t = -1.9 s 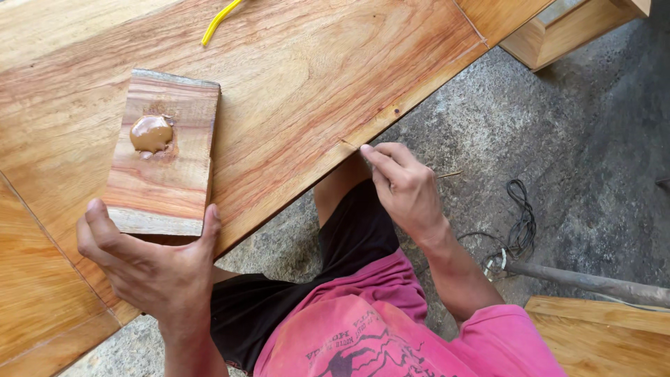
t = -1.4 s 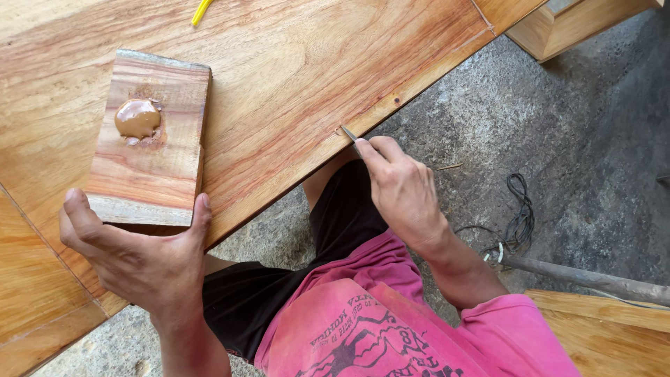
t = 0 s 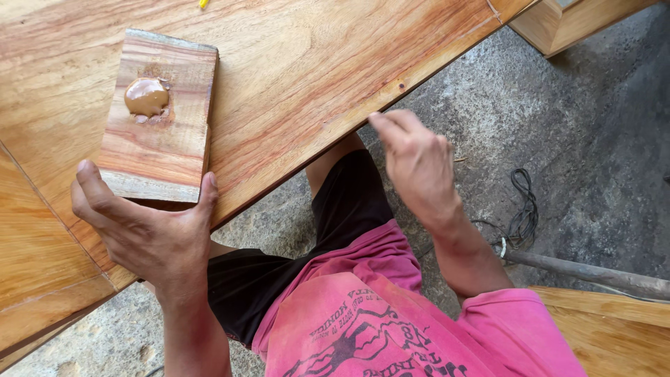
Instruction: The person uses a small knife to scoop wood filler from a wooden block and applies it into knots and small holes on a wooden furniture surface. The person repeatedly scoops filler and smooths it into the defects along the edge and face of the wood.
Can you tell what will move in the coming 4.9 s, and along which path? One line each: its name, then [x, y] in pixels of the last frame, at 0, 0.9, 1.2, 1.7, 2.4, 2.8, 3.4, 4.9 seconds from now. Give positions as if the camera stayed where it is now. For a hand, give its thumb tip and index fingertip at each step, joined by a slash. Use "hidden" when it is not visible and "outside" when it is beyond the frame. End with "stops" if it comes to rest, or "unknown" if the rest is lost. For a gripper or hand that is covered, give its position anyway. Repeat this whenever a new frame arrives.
small metal knife: [349, 125] [371, 114] [361, 123] [390, 99] [318, 149] [328, 147] [277, 193] [301, 190]
wooden block with filler: [160, 117] [153, 113] [156, 112] [153, 116] [154, 116] [155, 119] [155, 125] [149, 131]
left hand: [211, 185]/[88, 173] [209, 189]/[83, 174] [212, 190]/[90, 178] [212, 194]/[92, 185] [209, 193]/[85, 182] [211, 190]/[87, 181] [201, 196]/[87, 182] [199, 188]/[147, 169]
right hand: [379, 132]/[368, 117] [376, 126]/[377, 110] [372, 131]/[369, 113] [394, 109]/[396, 92] [336, 157]/[331, 138] [343, 161]/[339, 140] [288, 199]/[286, 189] [310, 189]/[308, 176]

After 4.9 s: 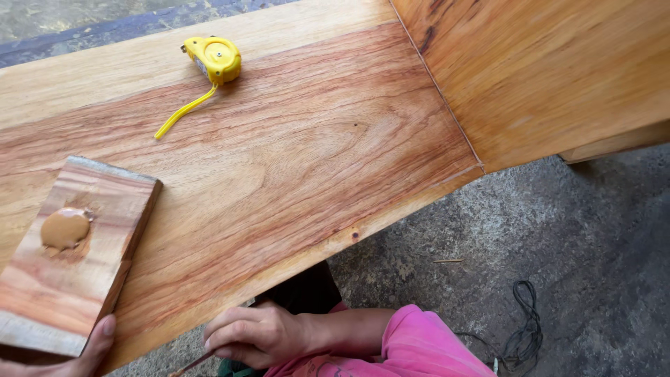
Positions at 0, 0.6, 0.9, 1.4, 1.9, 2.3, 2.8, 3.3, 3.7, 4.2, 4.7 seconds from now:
small metal knife: [201, 359] [209, 352] [207, 353] [364, 91] [391, 15] [392, 15] [391, 17] [397, 15] [393, 14] [385, 13] [393, 22]
wooden block with filler: [75, 254] [83, 306] [86, 311] [82, 278] [85, 259] stops
left hand: [113, 319]/[63, 295] [116, 364]/outside [126, 369]/outside [122, 339]/outside [128, 316]/outside [125, 312]/outside [128, 313]/outside [131, 307]/[3, 307] [131, 308]/[5, 303] [129, 309]/outside [134, 308]/[5, 309]
right hand: [216, 353]/[213, 343] [223, 352]/[219, 340] [220, 351]/[215, 338] [369, 103]/[374, 98] [401, 23]/[397, 25] [398, 35]/[399, 34] [396, 30]/[398, 27] [402, 23]/[400, 22] [399, 29]/[396, 22] [390, 27]/[387, 19] [401, 25]/[400, 19]

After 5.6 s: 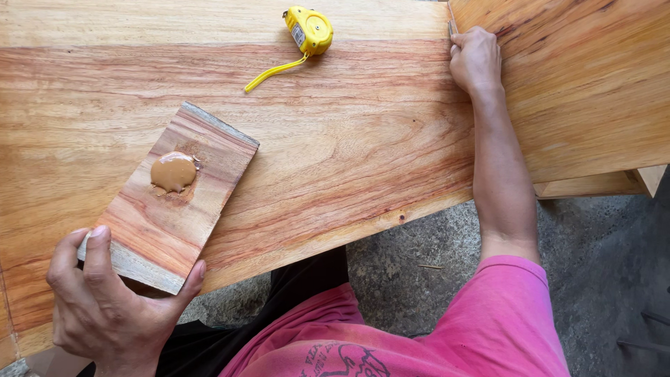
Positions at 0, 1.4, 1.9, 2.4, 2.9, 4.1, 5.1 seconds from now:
small metal knife: [452, 30] [458, 31] [464, 31] [460, 41] [464, 43] [329, 258] [319, 282]
right hand: [452, 46]/[451, 38] [467, 41]/[461, 39] [471, 44]/[467, 42] [470, 47]/[465, 46] [467, 52]/[461, 49] [343, 268]/[337, 257] [331, 292]/[330, 281]

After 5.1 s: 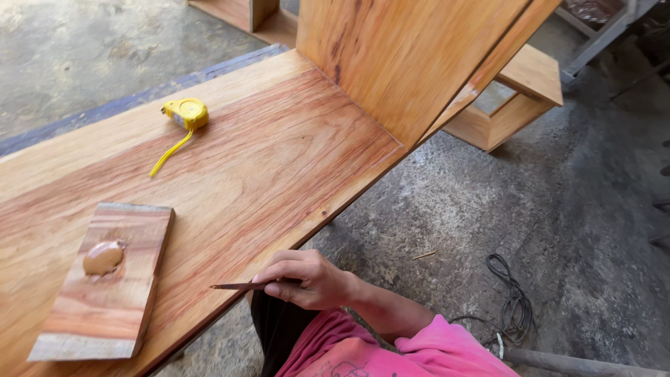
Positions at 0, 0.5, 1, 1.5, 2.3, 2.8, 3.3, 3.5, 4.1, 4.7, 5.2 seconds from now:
small metal knife: [251, 286] [251, 278] [255, 264] [202, 244] [147, 269] [347, 140] [538, 16] [545, 21] [520, 29] [542, 14] [531, 20]
wooden block with filler: [107, 281] [107, 281] [107, 281] [107, 281] [116, 276] [132, 265] [138, 262] [139, 264] [136, 259] [133, 256] [139, 253]
right hand: [268, 291]/[259, 281] [269, 285]/[260, 274] [268, 271]/[257, 259] [225, 245]/[208, 236] [178, 261]/[153, 262] [461, 85]/[455, 65] [542, 38]/[542, 28] [543, 39]/[543, 27] [533, 45]/[531, 28] [555, 44]/[548, 19] [545, 51]/[539, 30]

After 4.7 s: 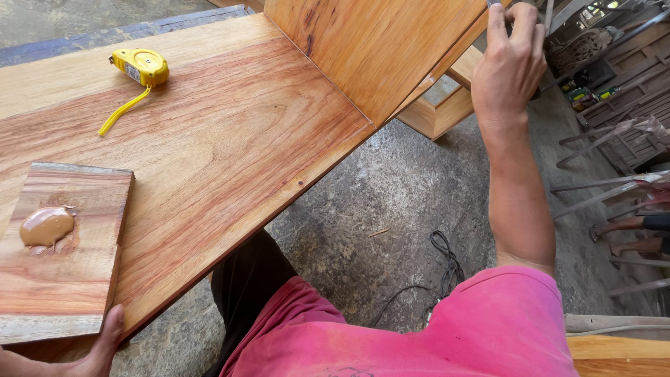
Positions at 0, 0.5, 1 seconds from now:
left hand: [48, 339]/[86, 315] [62, 313]/[95, 306] [17, 312]/[38, 287]
right hand: [503, 32]/[500, 8] [495, 38]/[491, 18] [505, 32]/[500, 12]

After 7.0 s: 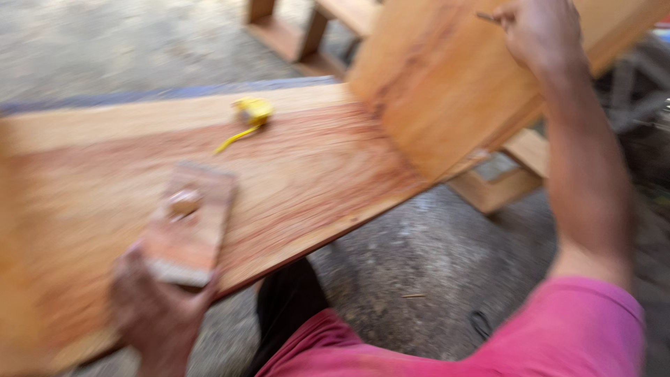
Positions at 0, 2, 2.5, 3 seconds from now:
small metal knife: [490, 17] hidden [267, 238] [226, 138]
wooden block with filler: [188, 223] hidden [159, 173] [148, 183]
left hand: [217, 269]/[135, 244] [168, 208]/[148, 194] [162, 227]/[107, 184] [166, 236]/[98, 203]

